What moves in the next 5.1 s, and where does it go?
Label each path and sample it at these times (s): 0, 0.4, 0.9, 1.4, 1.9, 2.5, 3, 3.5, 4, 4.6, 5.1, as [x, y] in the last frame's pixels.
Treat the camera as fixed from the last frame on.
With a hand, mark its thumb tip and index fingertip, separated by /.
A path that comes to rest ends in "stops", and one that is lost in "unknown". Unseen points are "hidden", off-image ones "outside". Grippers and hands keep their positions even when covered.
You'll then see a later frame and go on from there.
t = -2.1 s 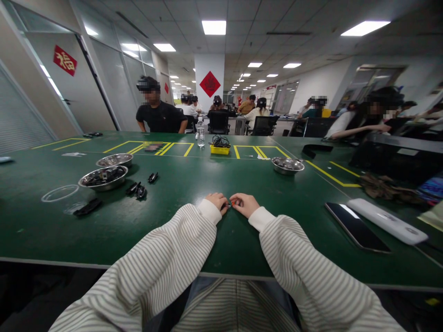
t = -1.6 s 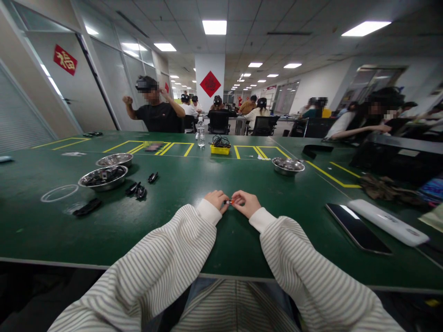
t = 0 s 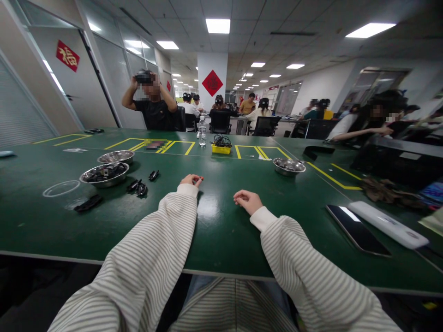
small dark and silver cylindrical part: [200, 179] [186, 180] [184, 179] [182, 180] [181, 180] [181, 180] [185, 181] [188, 183] [228, 200] stops
small orange cap: [203, 179] [195, 179] [187, 179] [201, 187] [217, 197] [232, 207] [231, 207] [231, 209] [232, 204] [232, 202] [232, 201]
left hand: [201, 181]/[199, 180] [187, 181]/[187, 177] [184, 181]/[184, 175] [188, 183]/[189, 182] [218, 197]/[217, 195] [227, 205]/[223, 197] [185, 183]/[186, 180] [189, 183]/[189, 181] [226, 203]/[228, 200] stops
right hand: [237, 199]/[235, 199] [236, 204]/[232, 203] [236, 205]/[231, 205] [235, 205]/[230, 205] [237, 202]/[232, 202] [234, 203]/[232, 204] [230, 211]/[231, 207] [232, 215]/[230, 209] [232, 208]/[231, 204] [233, 206]/[234, 203] [232, 203]/[232, 201]

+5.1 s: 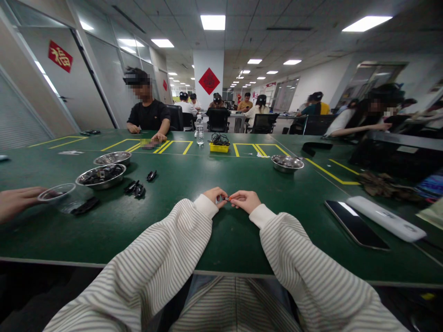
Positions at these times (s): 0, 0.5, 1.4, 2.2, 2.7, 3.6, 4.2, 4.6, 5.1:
small dark and silver cylindrical part: [226, 198] [226, 200] hidden hidden [175, 181] [182, 182] [225, 200] stops
left hand: [225, 202]/[226, 199] [225, 204]/[227, 200] [179, 182]/[178, 180] [188, 184]/[188, 180] [233, 213]/[236, 202] [183, 183]/[181, 180] [224, 202]/[224, 199] [225, 206]/[225, 204] [227, 204]/[228, 202]
right hand: [230, 202]/[230, 200] [229, 203]/[230, 202] [232, 201]/[227, 199] [232, 202]/[227, 201] [239, 194]/[236, 194] [235, 207]/[235, 204] [234, 206]/[234, 204] stops

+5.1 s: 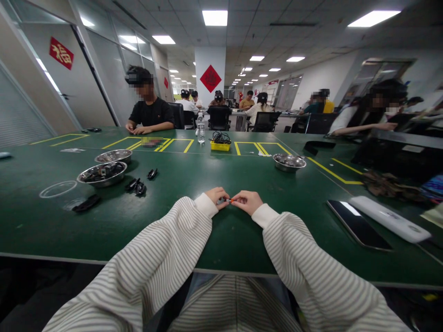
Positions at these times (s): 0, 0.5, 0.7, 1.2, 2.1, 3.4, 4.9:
small dark and silver cylindrical part: [228, 201] [228, 199] [228, 200] [228, 199] [186, 179] [183, 179] [215, 187]
left hand: [228, 203]/[229, 201] [229, 203]/[228, 200] [229, 203]/[229, 201] [229, 203]/[229, 200] [187, 180]/[187, 178] [230, 208]/[235, 199] [214, 188]/[215, 186]

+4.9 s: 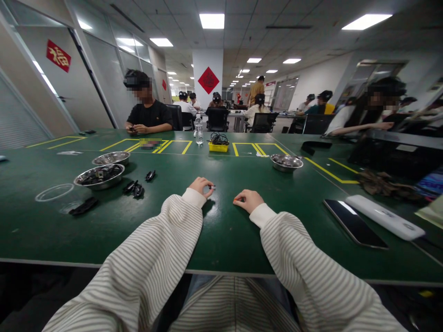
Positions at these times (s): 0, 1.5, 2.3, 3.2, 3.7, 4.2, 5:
small dark and silver cylindrical part: [213, 188] [227, 198] [228, 198] [196, 181] hidden hidden [184, 183]
left hand: [212, 190]/[213, 187] [228, 201]/[228, 198] [228, 201]/[228, 199] [196, 181]/[198, 179] [186, 182]/[188, 180] [192, 184]/[192, 183] [231, 199]/[232, 195]

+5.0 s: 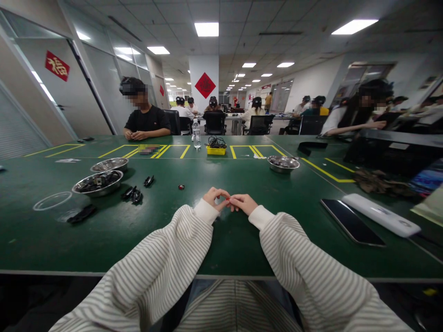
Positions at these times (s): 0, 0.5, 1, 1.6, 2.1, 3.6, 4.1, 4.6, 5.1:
small dark and silver cylindrical part: [181, 187] [181, 187] [181, 187] [185, 188] [188, 188] [224, 201] [224, 200] [223, 197] [185, 185]
left hand: [229, 202]/[229, 197] [228, 203]/[228, 200] [228, 208]/[226, 205] [192, 189]/[196, 183] [188, 187]/[189, 184] [225, 203]/[227, 200] [225, 203]/[226, 200] [223, 199]/[225, 195] [186, 184]/[188, 183]

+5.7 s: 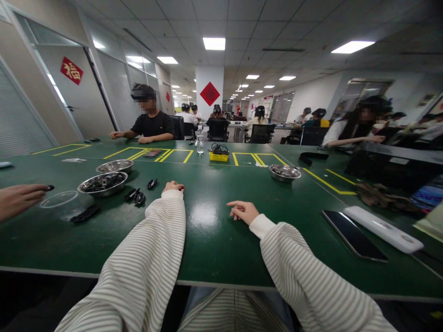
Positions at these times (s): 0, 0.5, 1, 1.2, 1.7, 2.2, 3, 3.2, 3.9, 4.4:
small dark and silver cylindrical part: hidden hidden hidden [185, 189] [185, 189] [188, 189] [214, 202] [225, 207] [228, 207] [229, 208]
left hand: [184, 190]/[184, 188] [188, 192]/[187, 190] [197, 194]/[199, 193] [213, 203]/[214, 199] [229, 218]/[231, 208] [187, 193]/[192, 187] [213, 202]/[212, 201] [223, 210]/[223, 207] [226, 211]/[227, 208] [227, 212]/[227, 209]
right hand: [233, 211]/[227, 206] [233, 211]/[227, 207] [233, 211]/[228, 208] [234, 211]/[228, 207] [232, 215]/[229, 213] [231, 219]/[230, 218] [233, 214]/[234, 214] [231, 215]/[231, 213] [233, 211]/[231, 209] [233, 211]/[230, 207]

